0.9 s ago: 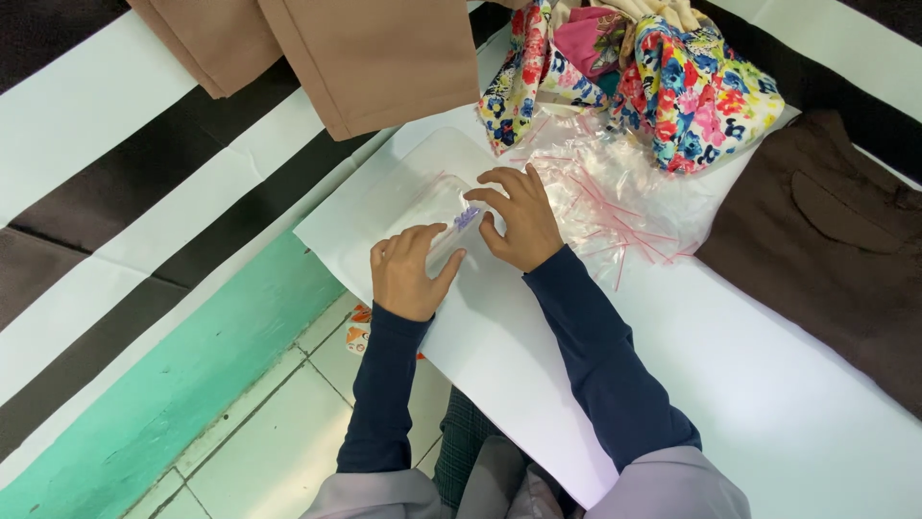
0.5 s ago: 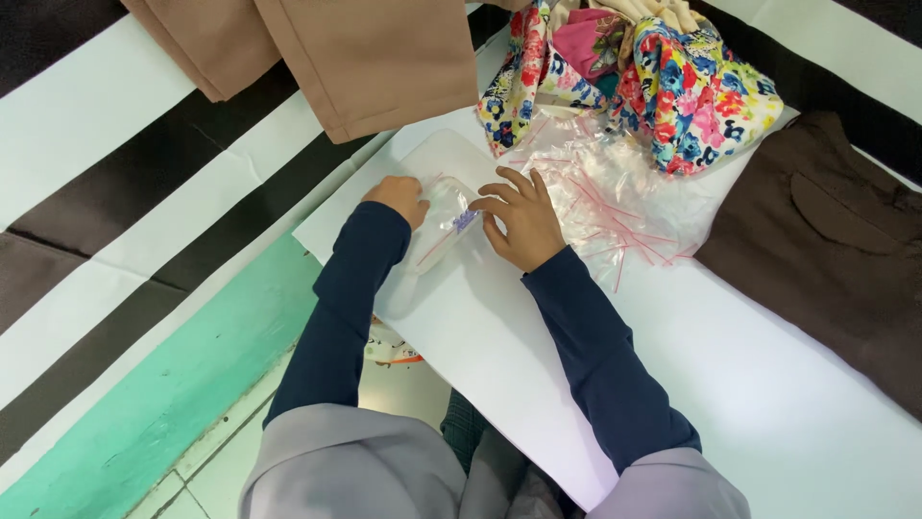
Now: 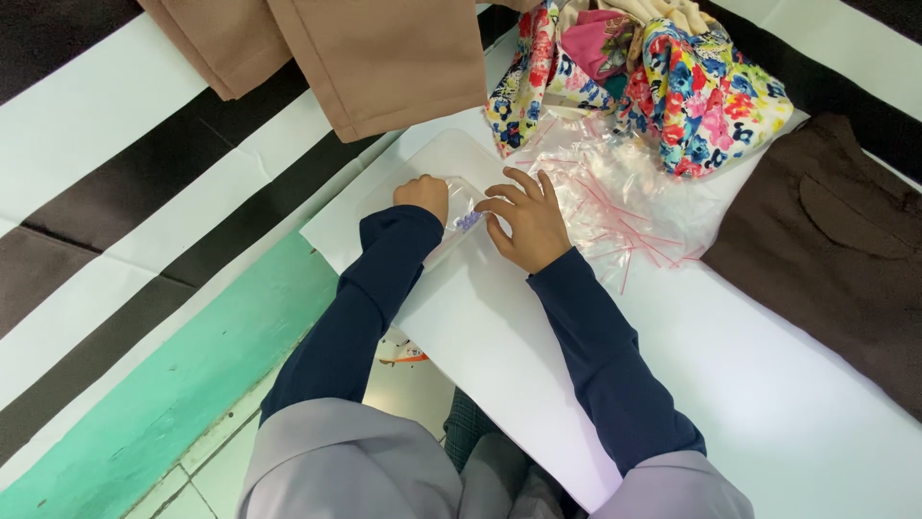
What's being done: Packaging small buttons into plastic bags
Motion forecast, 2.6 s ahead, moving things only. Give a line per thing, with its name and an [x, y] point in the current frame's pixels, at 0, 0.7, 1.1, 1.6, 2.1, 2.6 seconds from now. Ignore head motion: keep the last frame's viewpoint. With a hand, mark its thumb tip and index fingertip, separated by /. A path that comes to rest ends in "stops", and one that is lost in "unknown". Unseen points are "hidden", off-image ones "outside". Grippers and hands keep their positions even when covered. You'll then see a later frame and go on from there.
small clear zip bag of purple buttons: [457, 211] [473, 198] [462, 180] [467, 209] [456, 227] [458, 227]
left hand: [430, 201]/[431, 205] [462, 208]/[468, 205] [439, 175]/[446, 165] [473, 206]/[472, 205] [441, 262]/[434, 244] [446, 255]/[437, 232]
right hand: [490, 216]/[478, 212] [507, 196]/[495, 149] [501, 197]/[486, 163] [502, 209]/[481, 188] [495, 206]/[484, 203] [493, 207]/[485, 196]

